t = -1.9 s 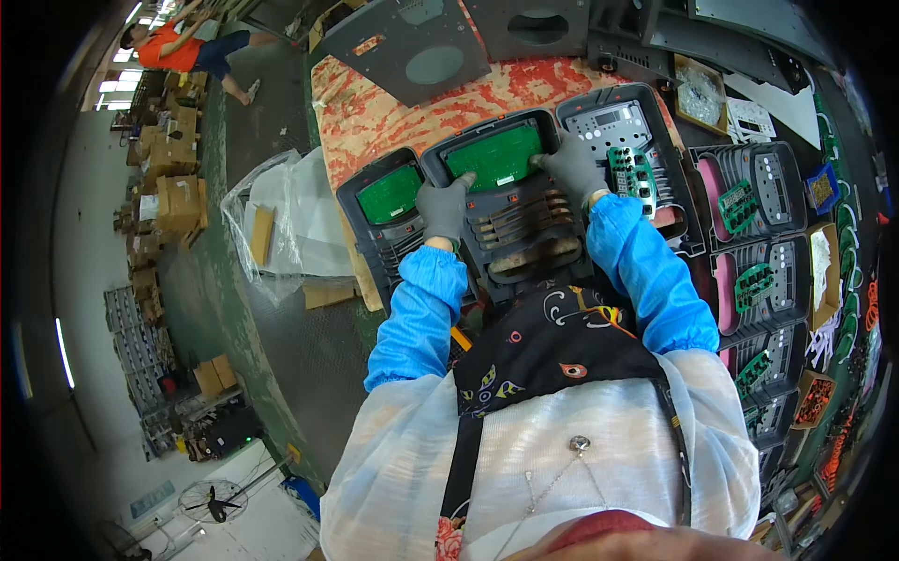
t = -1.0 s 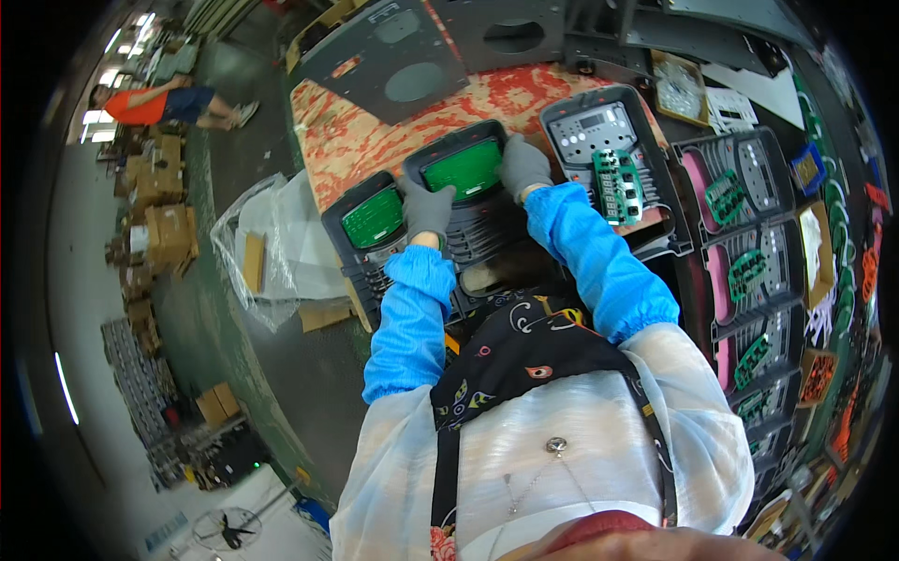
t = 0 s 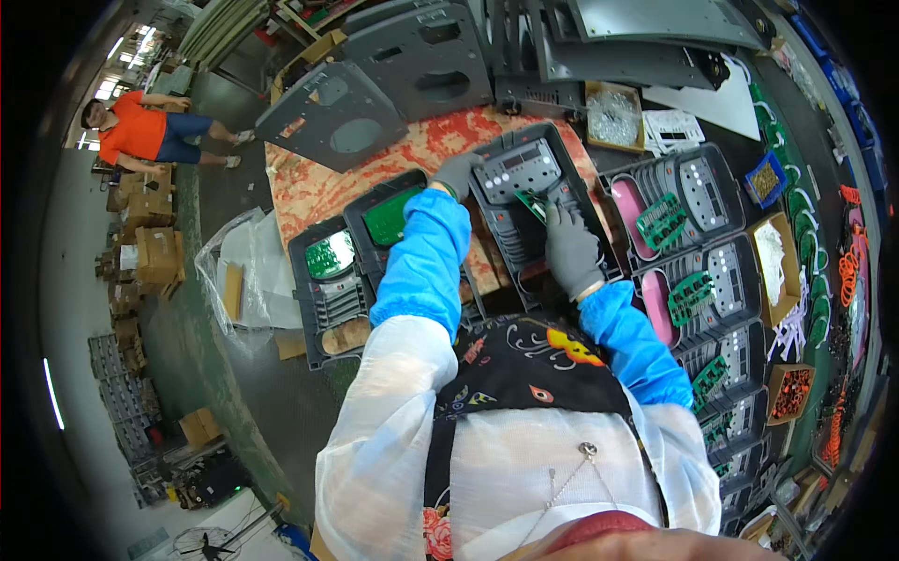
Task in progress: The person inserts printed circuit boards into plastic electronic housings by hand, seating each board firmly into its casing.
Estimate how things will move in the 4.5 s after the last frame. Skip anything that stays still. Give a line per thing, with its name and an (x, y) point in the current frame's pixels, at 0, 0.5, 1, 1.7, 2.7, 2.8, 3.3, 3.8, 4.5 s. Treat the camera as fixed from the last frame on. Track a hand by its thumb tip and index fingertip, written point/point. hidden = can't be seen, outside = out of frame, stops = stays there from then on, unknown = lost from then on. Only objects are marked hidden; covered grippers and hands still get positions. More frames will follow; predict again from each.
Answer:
gray plastic housing with orange trim: (541, 208) (540, 198) (549, 199) (540, 195) (529, 198) (540, 199) (524, 212) (514, 218) (512, 213)
green circuit board: (537, 209) (542, 186) (542, 177) (519, 165) (513, 161) (527, 159) (508, 171) (499, 176) (498, 171)
left hand: (481, 158)/(488, 160) (473, 149)/(477, 142) (529, 205)/(497, 159) (501, 184)/(480, 166) (488, 189)/(463, 171) (501, 183)/(476, 163) (480, 190)/(469, 186) (477, 189)/(441, 186) (479, 186)/(444, 182)
right hand: (558, 233)/(557, 209) (579, 184)/(568, 163) (579, 171)/(569, 152) (557, 159)/(557, 124) (555, 157)/(550, 132) (568, 159)/(561, 137) (542, 169)/(548, 165) (527, 175)/(545, 167) (525, 171)/(538, 165)

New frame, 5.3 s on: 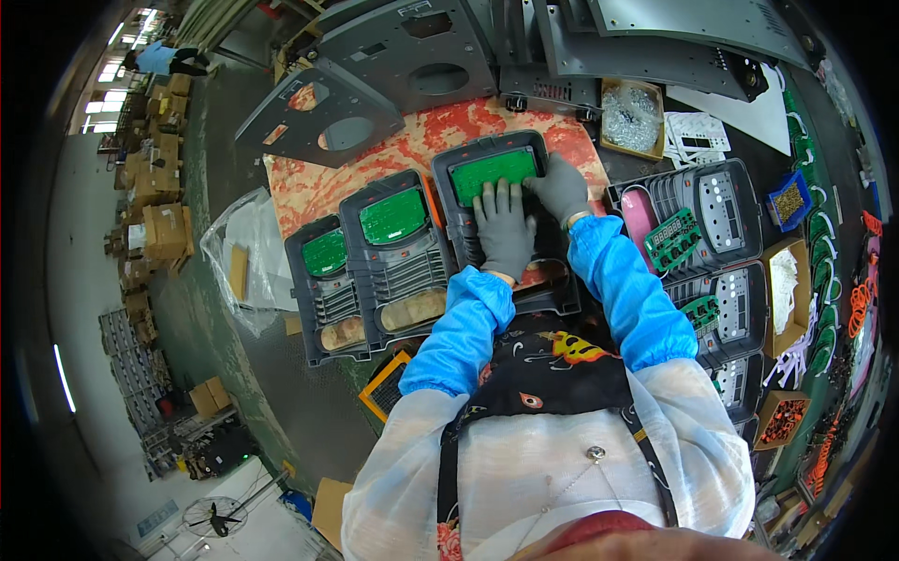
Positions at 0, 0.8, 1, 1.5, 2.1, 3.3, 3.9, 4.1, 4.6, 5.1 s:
gray plastic housing with orange trim: (506, 222) (601, 263) stops
gray plastic housing with orange trim: (685, 222) (685, 222) (685, 222) (685, 222) (685, 222) (720, 206) (739, 216) (730, 212) (729, 205) (713, 194)
green circuit board: (673, 240) (673, 240) (673, 240) (667, 229) (694, 253) (736, 212) (755, 205) (756, 202) (759, 202) (744, 178)
left hand: (530, 217)/(515, 184) (527, 217)/(510, 184) (553, 217)/(541, 188) (657, 233)/(658, 198) (681, 260)/(682, 261) (761, 143)/(759, 144) (762, 200)/(770, 149) (739, 198)/(762, 150) (727, 164)/(748, 130) (718, 154)/(730, 118)
right hand: (527, 180)/(548, 168) (556, 231)/(574, 199) (595, 314)/(618, 289) (620, 353)/(646, 338) (673, 292)/(694, 269) (742, 249)/(756, 236) (763, 254)/(777, 237) (764, 246)/(777, 233) (759, 250)/(796, 248) (763, 216)/(763, 210)

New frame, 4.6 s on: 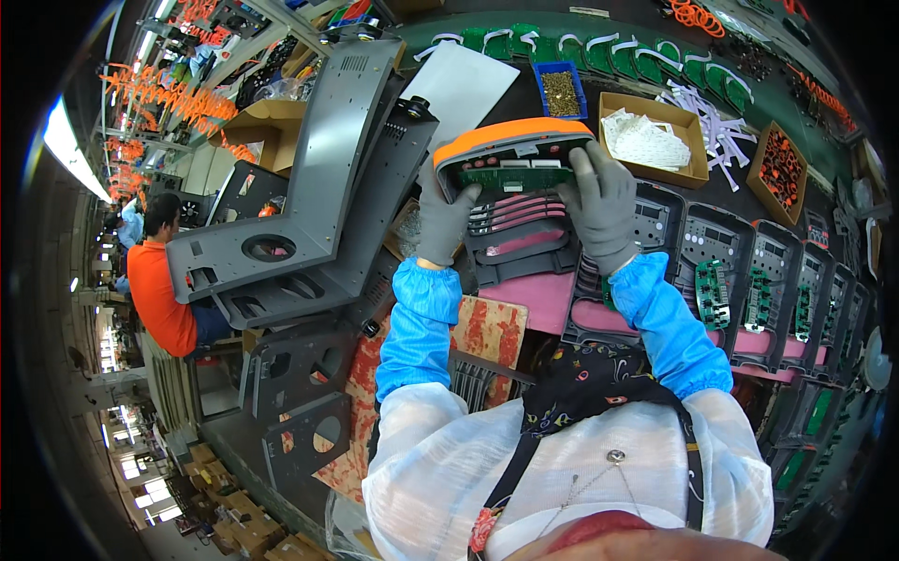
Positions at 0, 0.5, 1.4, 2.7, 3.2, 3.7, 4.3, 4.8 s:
gray plastic housing with orange trim: (517, 201) (509, 204) (507, 233) (510, 248) (520, 235) stops
green circuit board: (515, 175) (499, 170) (506, 185) (513, 197) (521, 187) (524, 180) (537, 177) (537, 177)
green circuit board: (611, 290) (611, 290) (611, 290) (611, 290) (611, 290) (611, 290) (624, 260) (636, 276)
left hand: (477, 190)/(451, 150) (467, 193)/(439, 162) (473, 198)/(463, 173) (483, 208)/(469, 188) (494, 196)/(488, 182) (495, 189)/(500, 172) (588, 265)/(570, 232) (605, 251)/(608, 240)
right hand: (567, 189)/(567, 151) (541, 162)/(544, 148) (539, 186)/(547, 188) (546, 207)/(558, 207) (554, 192)/(567, 196) (649, 256)/(655, 233) (605, 287)/(630, 248) (640, 289)/(647, 256)

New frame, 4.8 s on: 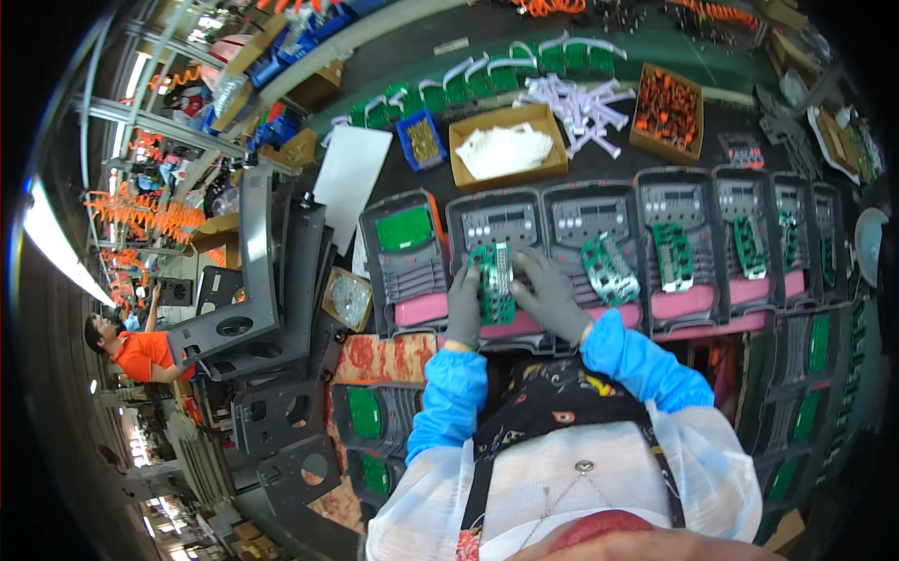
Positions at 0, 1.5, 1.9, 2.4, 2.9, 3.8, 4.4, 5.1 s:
gray plastic housing with orange trim: (501, 262) (478, 287) (467, 288) (464, 289) (472, 285) (487, 271) (494, 267) (506, 287)
green circuit board: (493, 282) (466, 280) (447, 268) (446, 266) (461, 251) (478, 228) (488, 227) (495, 239)
green circuit board: (608, 269) (608, 269) (608, 269) (608, 269) (608, 269) (608, 269) (608, 269) (599, 253)
left hand: (476, 268)/(485, 256) (461, 250)/(467, 207) (434, 287)/(455, 212) (434, 261)/(449, 208) (434, 250)/(445, 206) (463, 230)/(475, 199) (469, 231)/(478, 203) (552, 224)/(553, 198)
right hand: (515, 291)/(512, 259) (509, 274)/(499, 257) (493, 263)/(487, 251) (482, 248)/(474, 233) (477, 272)/(471, 260) (491, 243)/(486, 236) (494, 250)/(490, 243) (600, 260)/(622, 237)

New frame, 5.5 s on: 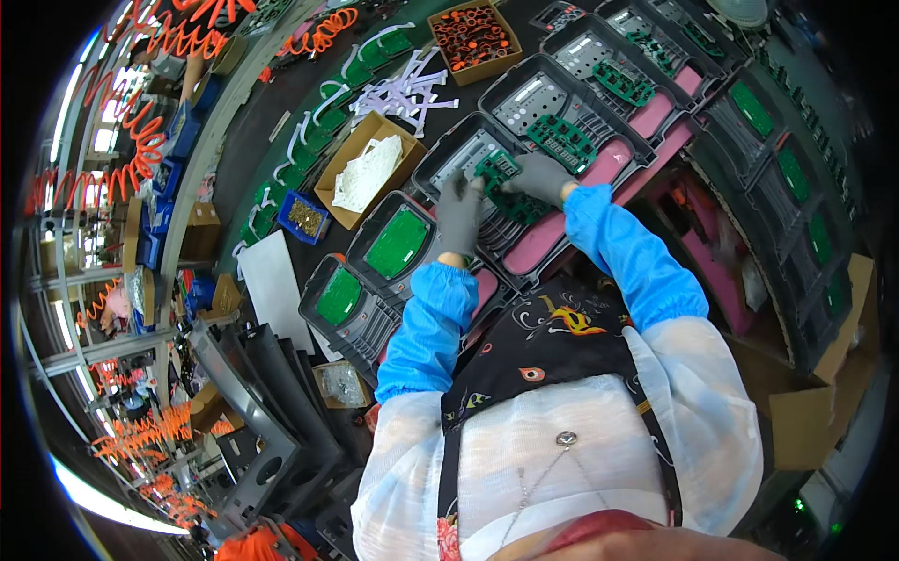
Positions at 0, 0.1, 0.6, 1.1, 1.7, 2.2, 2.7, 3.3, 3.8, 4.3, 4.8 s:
gray plastic housing with orange trim: (494, 194) (496, 197) (491, 200) (495, 197) (513, 210) (508, 206) (507, 201) (486, 200) (476, 201) (481, 205) (489, 196)
green circuit board: (508, 188) (512, 192) (515, 213) (510, 211) (507, 212) (482, 206) (469, 186) (452, 176) (442, 180) (448, 181) (450, 172)
left hand: (479, 177)/(463, 171) (455, 158)/(428, 143) (436, 179)/(436, 176) (483, 181)/(478, 131) (492, 209)/(476, 134) (486, 201)/(463, 138) (443, 187)/(442, 127) (427, 183)/(433, 129) (423, 183)/(425, 140) (427, 182)/(434, 158) (442, 142)/(428, 105)
right hand: (509, 187)/(515, 175) (511, 182)/(511, 187) (520, 208)/(514, 213) (513, 193)/(500, 193) (514, 185)/(507, 186) (483, 205)/(497, 184) (467, 197)/(472, 163) (464, 195)/(469, 161) (458, 182)/(465, 157) (515, 161)/(519, 134) (563, 159)/(565, 114)

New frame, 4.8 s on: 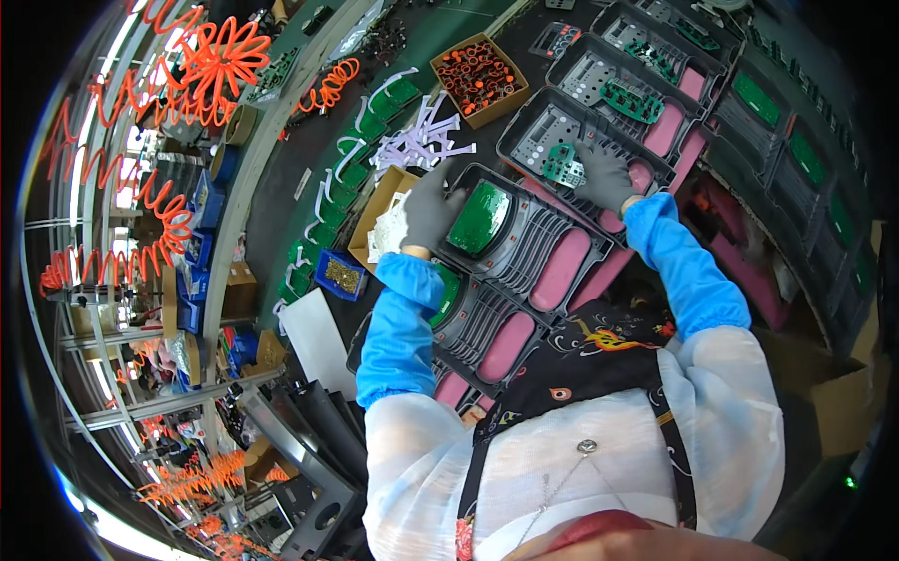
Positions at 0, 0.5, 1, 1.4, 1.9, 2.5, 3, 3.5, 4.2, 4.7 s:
gray plastic housing with orange trim: (580, 154) (580, 154) (564, 184) (570, 172) (601, 152) (599, 158) (595, 159) (585, 161) (565, 171) (561, 182)
green circuit board: (569, 167) (558, 184) (608, 182) (591, 171) (590, 159) (593, 152) (580, 142) (564, 140) (535, 148) (531, 156)
left hand: (464, 192)/(444, 156) (543, 172)/(532, 163) (513, 158)/(501, 151) (505, 147)/(495, 138) (569, 151)/(505, 133) (588, 189)/(548, 160) (565, 171)/(534, 161) (560, 170)/(531, 160) (530, 179)/(519, 179) (518, 196)/(510, 196)
right hand: (583, 189)/(578, 143) (589, 211)/(564, 165) (629, 174)/(614, 166) (612, 157)/(595, 150) (614, 149)/(593, 134) (625, 138)/(608, 123) (601, 121)/(596, 107) (583, 148)/(580, 130) (548, 144)/(545, 140) (559, 159)/(541, 145)

